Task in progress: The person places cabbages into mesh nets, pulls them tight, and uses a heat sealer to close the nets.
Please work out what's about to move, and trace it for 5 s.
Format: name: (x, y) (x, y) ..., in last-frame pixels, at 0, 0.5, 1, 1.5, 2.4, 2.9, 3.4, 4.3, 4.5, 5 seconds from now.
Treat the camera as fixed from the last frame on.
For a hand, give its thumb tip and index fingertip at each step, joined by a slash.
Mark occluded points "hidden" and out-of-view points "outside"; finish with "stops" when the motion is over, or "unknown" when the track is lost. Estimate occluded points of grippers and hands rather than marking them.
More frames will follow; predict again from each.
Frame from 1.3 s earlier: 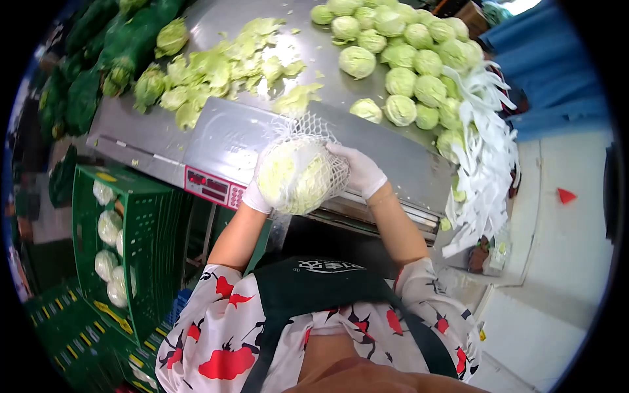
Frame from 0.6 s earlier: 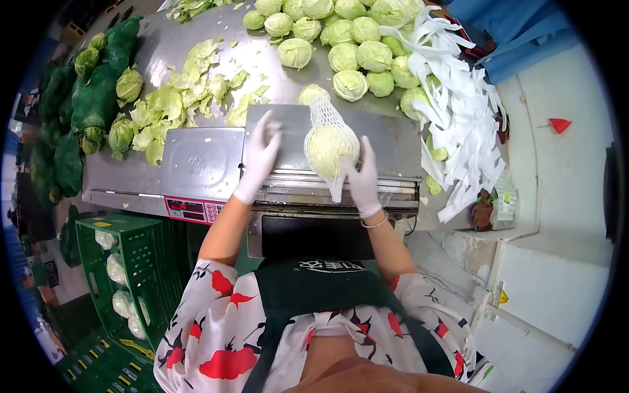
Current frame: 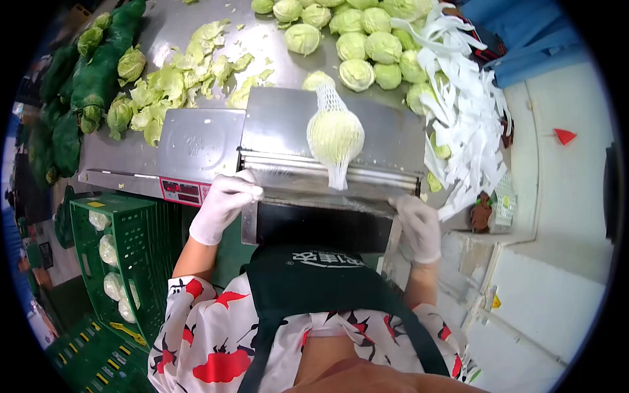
pale green cabbage: (335, 136) (335, 158) (313, 237) (315, 246) (208, 234) (110, 274) stops
white mesh net: (333, 120) (338, 152) (313, 231) hidden hidden hidden hidden hidden hidden hidden
pale green cabbage: (303, 39) (303, 39) (303, 39) (303, 39) (303, 39) (303, 39) (303, 39) (204, 99) (191, 140) (192, 144)
white mesh net: hidden hidden hidden hidden hidden hidden hidden (421, 112) (334, 127) (172, 236)
clear plastic film: (324, 196) (332, 177) (316, 231) (313, 246) (208, 240) hidden hidden hidden hidden hidden
left hand: (252, 199)/(263, 179) (325, 176)/(323, 143) (285, 250)/(293, 240) (286, 258)/(286, 257) (174, 228)/(196, 219) (77, 254)/(79, 258) (294, 36)/(268, 34) (218, 114)/(186, 80) (204, 153)/(167, 131) (200, 181)/(169, 161)
right hand: (402, 211)/(398, 196) (346, 165)/(346, 146) (344, 255)/(339, 254) (331, 261)/(332, 259) (416, 165)/(416, 161) (427, 131)/(426, 129) (461, 104)/(466, 102) (398, 107)/(396, 107) (325, 132)/(323, 132) (222, 170)/(215, 157)

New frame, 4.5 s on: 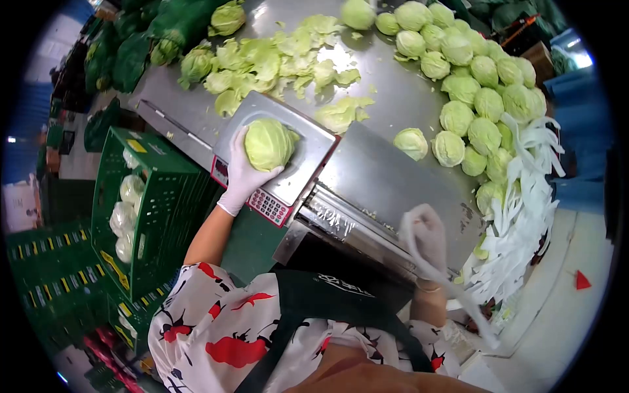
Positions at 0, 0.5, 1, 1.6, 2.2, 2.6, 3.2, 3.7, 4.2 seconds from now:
pale green cabbage: (269, 144) (268, 146) (268, 146) (268, 146) (261, 208) (336, 218) (437, 244) (430, 272) (430, 272)
white mesh net: (439, 275) (256, 321) (194, 298) (206, 203) (245, 203) (329, 246) (448, 245) (426, 264) (426, 264)
left hand: (279, 167)/(249, 126) (269, 206)/(243, 170) (236, 224)/(255, 215) (226, 185)/(232, 176) (248, 178)/(270, 173) (317, 174)/(341, 173) (403, 218)/(407, 188) (377, 210)/(380, 177) (330, 222)/(335, 204)
right hand: (411, 223)/(409, 222) (302, 218)/(301, 204) (281, 247)/(271, 243) (283, 153)/(297, 150) (286, 160)/(283, 159) (397, 205)/(386, 191) (445, 235)/(442, 218) (438, 247)/(441, 237) (423, 277)/(428, 273)

